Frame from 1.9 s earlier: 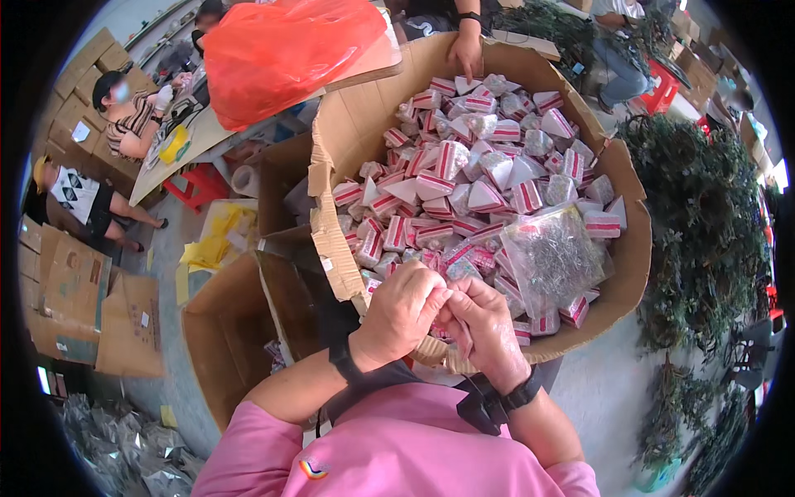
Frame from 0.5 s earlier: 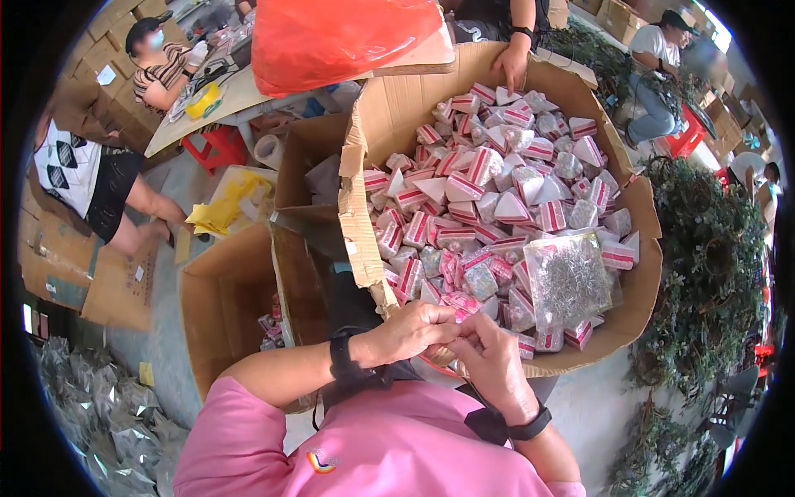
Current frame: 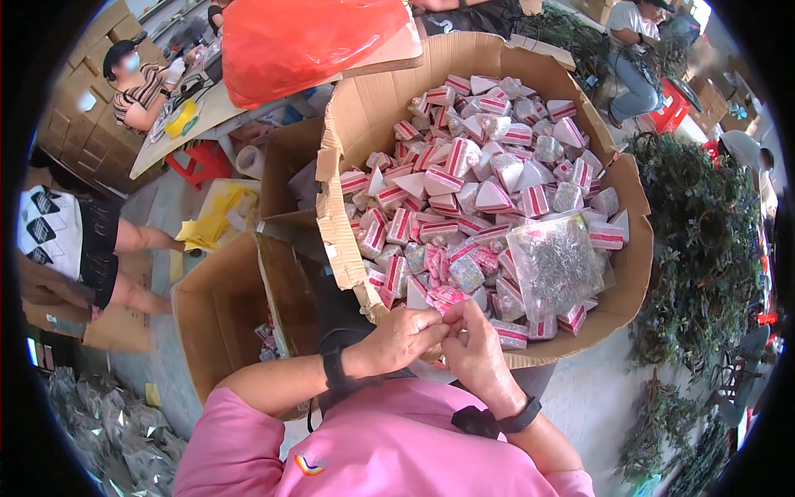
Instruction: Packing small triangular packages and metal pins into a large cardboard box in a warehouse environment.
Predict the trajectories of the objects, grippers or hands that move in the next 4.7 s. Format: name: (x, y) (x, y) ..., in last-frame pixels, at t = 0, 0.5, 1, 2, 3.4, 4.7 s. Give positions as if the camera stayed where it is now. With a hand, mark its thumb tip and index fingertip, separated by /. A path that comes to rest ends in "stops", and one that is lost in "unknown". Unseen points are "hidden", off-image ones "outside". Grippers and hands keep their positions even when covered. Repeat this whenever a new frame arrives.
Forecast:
triangular cake-slice ornament with sprinkles: (466, 273) (466, 273) (466, 273) hidden (454, 286) (360, 262)
left hand: (448, 329)/(436, 337) (456, 314)/(439, 331) (459, 273)/(475, 265) (452, 281)/(469, 272) (457, 317)/(434, 258) (358, 288)/(331, 239)
right hand: (450, 335)/(447, 323) (453, 332)/(454, 325) (532, 314)/(531, 311) (518, 310)/(512, 310) (479, 319)/(480, 311) (479, 275)/(480, 250)

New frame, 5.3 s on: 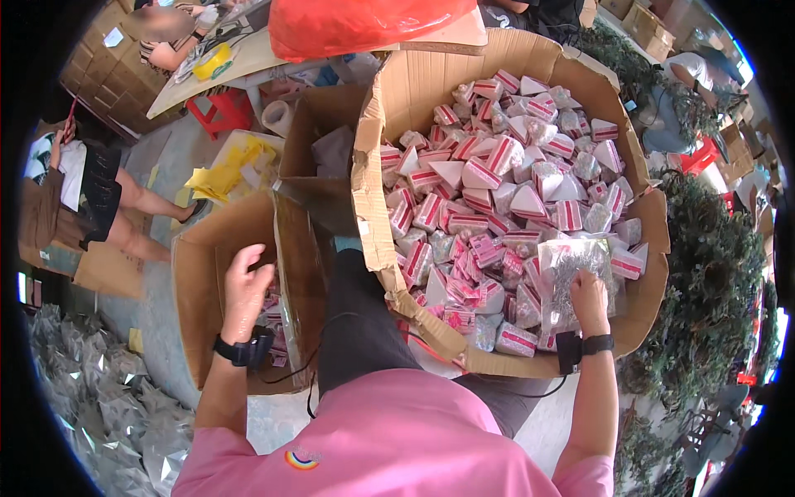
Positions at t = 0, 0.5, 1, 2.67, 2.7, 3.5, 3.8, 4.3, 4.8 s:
left hand: (268, 268)/(262, 249) (452, 294)/(463, 275) (465, 316)/(473, 297) (467, 315)/(466, 311) (465, 318)/(463, 313) (493, 281)/(491, 289) (490, 294)/(493, 306) (483, 292)/(483, 304) (481, 293)/(479, 310)
right hand: (576, 283)/(577, 283) (596, 285)/(597, 283) (606, 278)/(604, 280) (554, 317)/(550, 314) (554, 318)/(550, 315) (547, 309)/(543, 314) (540, 303)/(542, 302) (540, 311)/(535, 312) (534, 306)/(533, 306)

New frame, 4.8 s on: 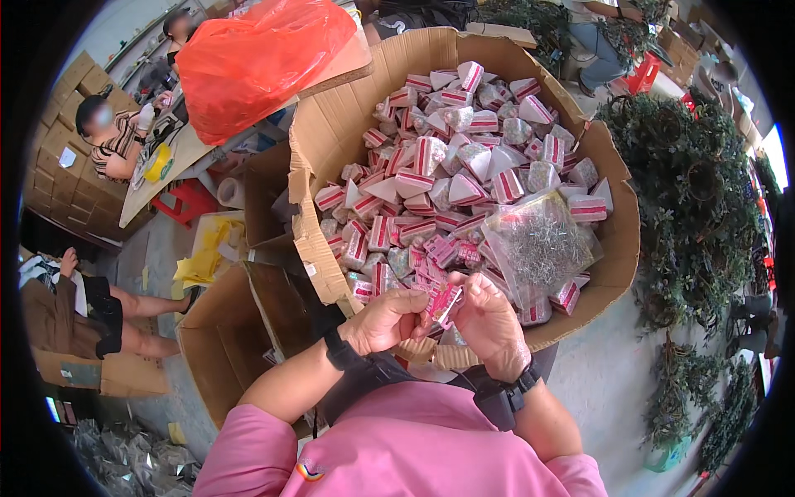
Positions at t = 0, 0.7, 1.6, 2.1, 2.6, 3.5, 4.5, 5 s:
pink paper tag: (441, 306) (441, 316) (440, 345) (433, 335) hidden hidden (558, 354) (564, 346)
left hand: (424, 293)/(429, 309) (444, 297)/(442, 295) (415, 319)/(422, 301) (435, 305)/(424, 306) (423, 306)/(419, 305) (426, 299)/(420, 300) (429, 235)/(425, 230) (399, 204)/(387, 193)
right hand: (473, 289)/(475, 289) (465, 290)/(464, 289) (433, 314)/(430, 322) (439, 316)/(439, 297) (426, 315)/(427, 312) (427, 310)/(424, 304) (560, 304)/(557, 304) (568, 301)/(564, 304)

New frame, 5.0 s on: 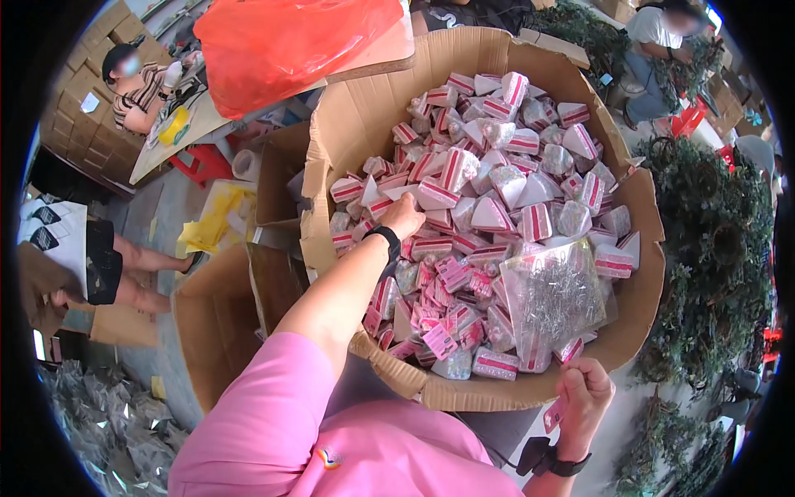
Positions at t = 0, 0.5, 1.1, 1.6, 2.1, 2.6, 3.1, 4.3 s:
triangular cake-slice ornament with sprinkles: hidden hidden (444, 272) (434, 292) (434, 292) (434, 292) (435, 287) (450, 330)
pink paper tag: (553, 414) (548, 403) (516, 412) hidden hidden hidden (487, 417) hidden
left hand: (418, 215)/(407, 199) (419, 208)/(427, 186) (425, 277)/(431, 250) (464, 414)/(460, 394) (444, 409)/(445, 409) (468, 229)/(446, 240) (444, 259)/(437, 264) (437, 358)/(431, 299)
right hand: (570, 369)/(566, 371) (560, 362)/(556, 362) (518, 373)/(512, 369) (460, 401)/(467, 395) (441, 412)/(450, 405) (486, 393)/(492, 384) (485, 392)/(489, 381) (479, 372)/(480, 363)

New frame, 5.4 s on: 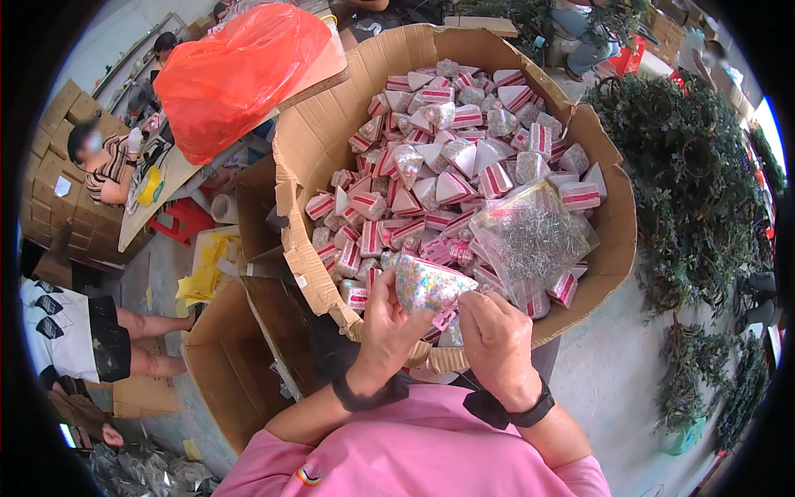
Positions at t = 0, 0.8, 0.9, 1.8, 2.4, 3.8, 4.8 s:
triangular cake-slice ornament with sprinkles: (430, 285) (425, 288) (425, 288) (416, 292) (404, 296) hidden hidden
left hand: (433, 309)/(406, 265) (437, 317)/(401, 271) (432, 317)/(399, 272) (438, 316)/(399, 272) (425, 321)/(395, 280) (275, 330)/(266, 313) (385, 338)/(384, 309)
right hand: (467, 310)/(466, 300) (468, 310)/(467, 299) (467, 310)/(468, 299) (467, 303)/(467, 303) (446, 301)/(450, 288) (558, 225)/(561, 227) (565, 232)/(566, 231)

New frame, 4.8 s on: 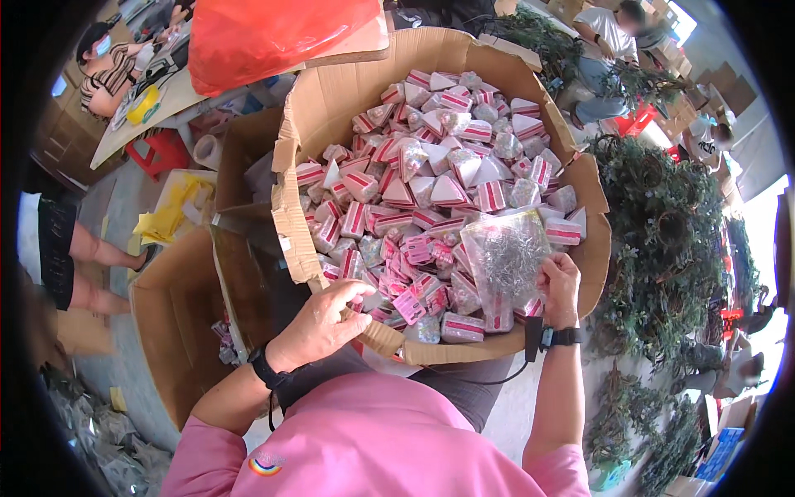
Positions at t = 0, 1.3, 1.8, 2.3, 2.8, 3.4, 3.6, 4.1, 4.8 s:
left hand: (369, 320)/(372, 291) (453, 314)/(458, 295) (476, 276)/(468, 286) (463, 274)/(457, 289) (408, 235)/(407, 230) (411, 214)/(404, 186) (413, 208)/(400, 186) (412, 248)/(412, 238) (435, 266)/(424, 268)
right hand: (545, 259)/(546, 259) (544, 259)/(543, 262) (500, 270)/(501, 273) (476, 276)/(475, 273) (507, 293)/(505, 295) (510, 304)/(507, 308) (507, 304)/(504, 308) (506, 303)/(502, 307) (480, 292)/(483, 293)

